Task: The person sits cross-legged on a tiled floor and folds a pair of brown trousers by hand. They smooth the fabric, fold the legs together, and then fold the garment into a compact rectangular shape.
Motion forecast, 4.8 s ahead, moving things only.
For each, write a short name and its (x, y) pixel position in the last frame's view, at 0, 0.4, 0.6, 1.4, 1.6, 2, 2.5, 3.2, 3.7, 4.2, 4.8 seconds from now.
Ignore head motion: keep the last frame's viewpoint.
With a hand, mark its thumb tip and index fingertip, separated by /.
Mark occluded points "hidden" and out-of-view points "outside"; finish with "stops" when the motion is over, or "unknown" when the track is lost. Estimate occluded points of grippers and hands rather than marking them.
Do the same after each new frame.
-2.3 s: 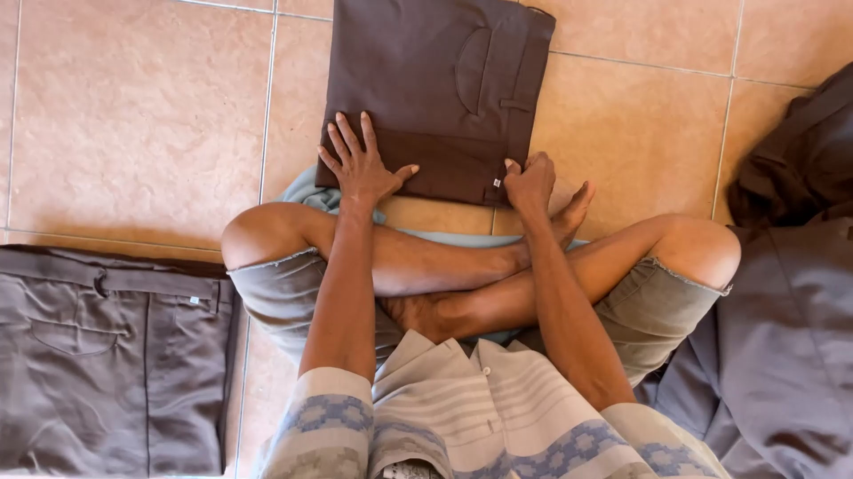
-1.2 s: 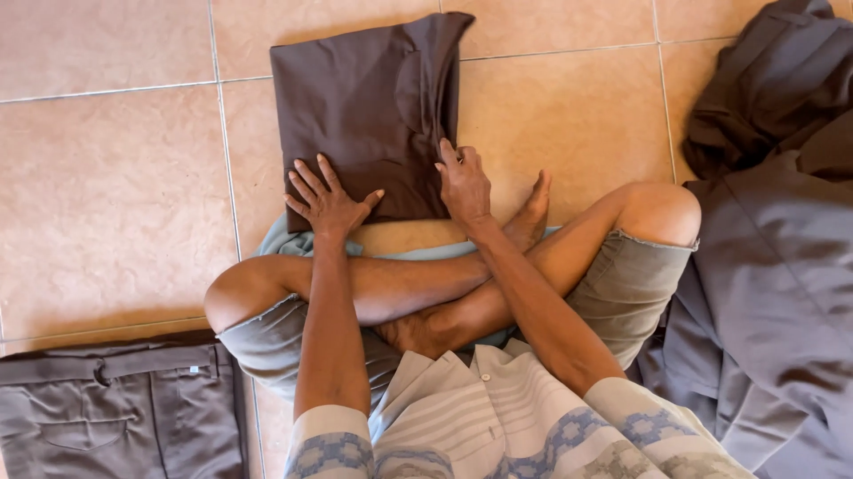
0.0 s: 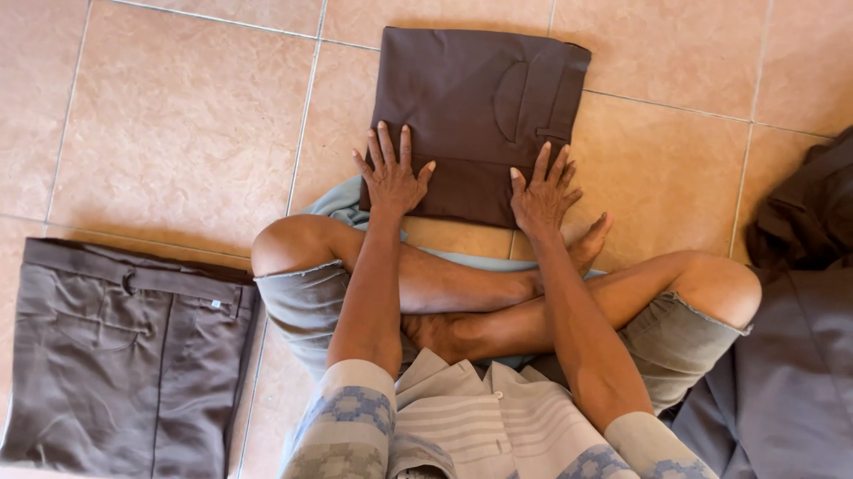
left hand: (435, 164)/(405, 127) (434, 165)/(405, 129) (434, 167)/(405, 130) (436, 164)/(405, 129) (436, 165)/(405, 130) (433, 164)/(404, 128) (385, 159)/(363, 154) (394, 158)/(372, 157) (439, 169)/(405, 124) (440, 181)/(408, 133) (415, 157)/(372, 129)
right hand: (514, 169)/(548, 144) (540, 180)/(565, 171) (536, 180)/(554, 167) (556, 175)/(568, 173) (552, 175)/(562, 182) (521, 171)/(548, 149) (549, 168)/(565, 173) (551, 170)/(567, 175) (520, 167)/(550, 137) (518, 170)/(546, 146) (539, 166)/(575, 144)

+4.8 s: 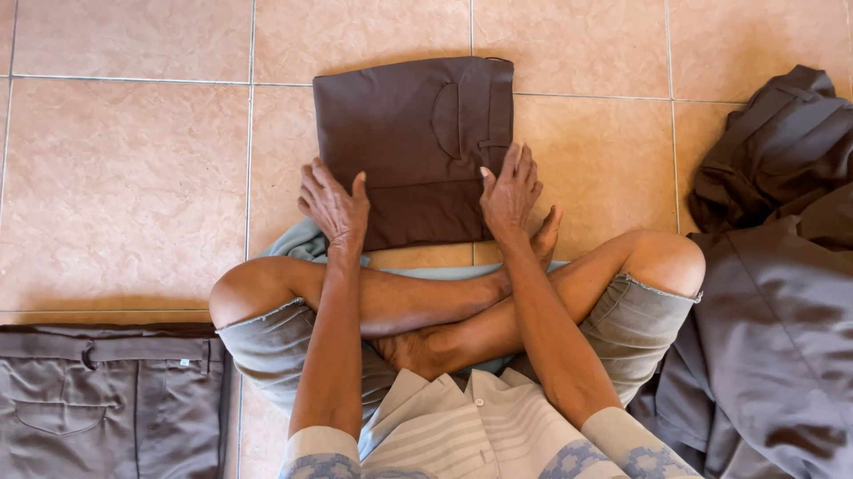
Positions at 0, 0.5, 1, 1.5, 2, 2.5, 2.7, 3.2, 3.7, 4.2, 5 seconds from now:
folded brown trousers: (416, 153) (416, 153) (416, 153) (416, 153) (423, 153) (424, 159) (414, 171) (197, 257) (27, 475) (105, 441) (113, 420)
left hand: (365, 181)/(316, 160) (393, 194)/(353, 157) (384, 183)/(346, 152) (369, 180)/(325, 157) (363, 184)/(327, 175) (356, 183)/(334, 165) (337, 195)/(313, 176) (96, 389)/(67, 409) outside outside outside
right hand: (486, 170)/(515, 144) (460, 179)/(479, 149) (490, 166)/(509, 145) (498, 162)/(527, 155) (491, 162)/(516, 162) (498, 154)/(507, 160) (495, 143)/(501, 145) (273, 173)/(310, 179) outside/(21, 375) (118, 384)/(61, 376) (120, 397)/(91, 361)

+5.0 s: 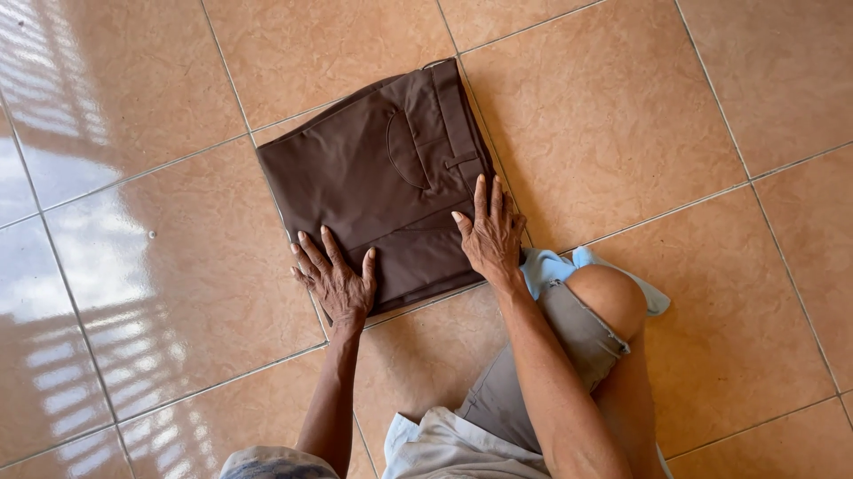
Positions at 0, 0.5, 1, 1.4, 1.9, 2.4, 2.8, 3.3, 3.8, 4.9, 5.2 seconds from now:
brown trousers with red label: outside outside outside outside outside outside outside outside outside (806, 429) (778, 392)
left hand: (373, 251)/(323, 229) (387, 262)/(333, 238) (668, 310)/(655, 245) outside outside outside outside outside outside (774, 382)/(705, 343) (705, 386)/(687, 352)
right hand: (455, 212)/(479, 177) (478, 209)/(506, 174) (787, 367)/(852, 362) outside outside outside outside outside outside outside outside/(786, 476)

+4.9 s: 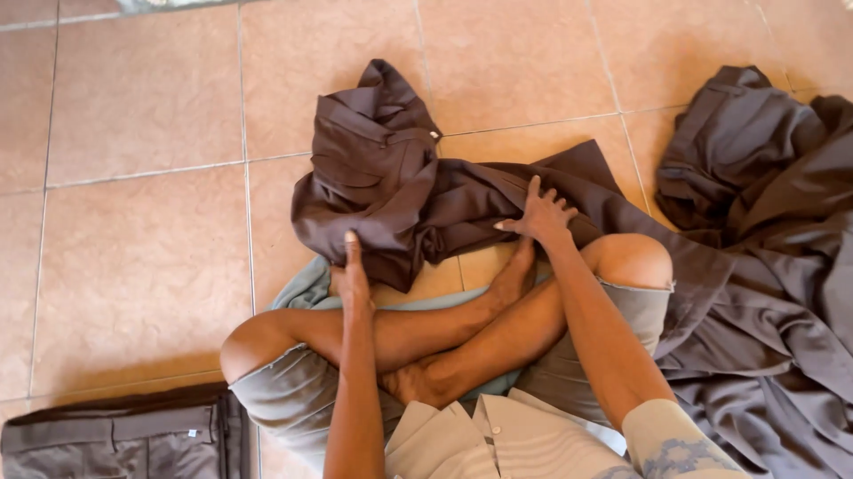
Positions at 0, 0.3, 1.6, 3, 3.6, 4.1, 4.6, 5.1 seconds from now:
brown trousers with red label: (420, 193) (415, 186) (383, 221) (408, 213) (396, 205) (395, 211) (392, 221) (404, 209)
left hand: (355, 225)/(344, 243) (383, 249)/(364, 246) (400, 240)/(370, 227) (413, 241)/(381, 216) (464, 236)/(451, 196) (440, 217)/(440, 203) (287, 248)/(296, 250) (376, 207)/(357, 201)
right hand: (498, 227)/(535, 180) (501, 189)/(500, 179) (454, 252)/(440, 209) (497, 186)/(499, 183) (463, 222)/(454, 214) (461, 219)/(441, 202) (474, 242)/(473, 208) (499, 208)/(496, 194)

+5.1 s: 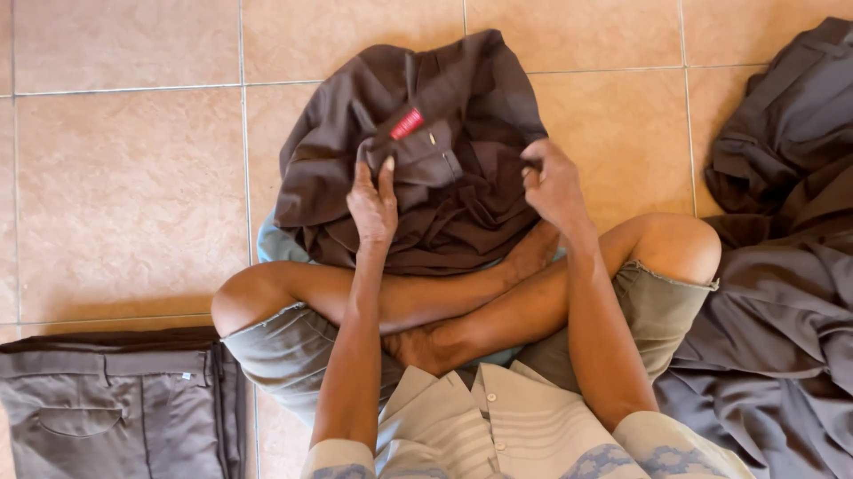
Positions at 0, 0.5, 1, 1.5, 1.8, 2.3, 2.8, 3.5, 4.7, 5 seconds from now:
brown trousers with red label: (420, 160) (418, 155) (420, 156) (419, 153) (403, 164) (396, 152) (395, 175) (344, 158) (426, 138) (429, 138)
left hand: (389, 156)/(367, 147) (331, 181)/(340, 187) (334, 177)/(342, 185) (338, 153)/(345, 166) (439, 126)/(434, 114) (319, 85)/(299, 62) (446, 156)/(434, 130) (198, 172)/(183, 177) (193, 196)/(188, 204) (189, 202)/(186, 207)
right hand: (528, 170)/(526, 153) (504, 183)/(496, 182) (525, 168)/(554, 139) (516, 177)/(536, 176) (498, 168)/(485, 153) (474, 172)/(457, 156) (447, 117)/(436, 103) (488, 197)/(482, 164) (528, 165)/(532, 145) (546, 122)/(530, 111)

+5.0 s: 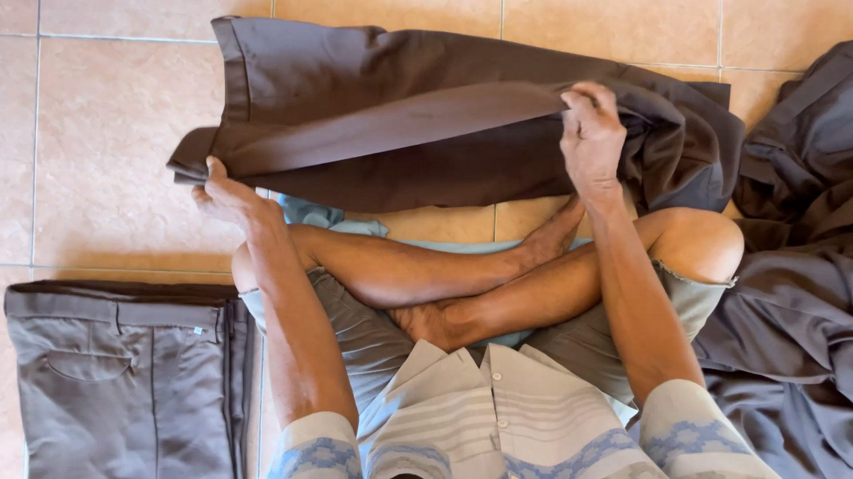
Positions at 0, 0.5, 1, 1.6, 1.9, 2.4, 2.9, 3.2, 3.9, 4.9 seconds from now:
brown trousers with red label: (460, 117) (458, 116) (459, 115) (456, 117) (454, 118) (450, 121) (452, 103) (456, 105) (469, 105) (413, 65)
left hand: (214, 162)/(210, 167) (212, 151)/(202, 171) (214, 158)/(211, 174) (209, 159)/(210, 175) (208, 156)/(202, 179) (207, 160)/(206, 177) (211, 162)/(202, 184) (235, 142)/(187, 179) (454, 116)/(467, 99) (260, 45)/(268, 16)
right hand: (579, 111)/(564, 98) (501, 190)/(501, 175) (481, 210)/(492, 180) (522, 195)/(513, 186) (521, 161)/(520, 140) (527, 197)/(524, 173) (563, 152)/(558, 128) (561, 139)/(553, 119) (544, 147)/(556, 90) (639, 57)/(635, 38)

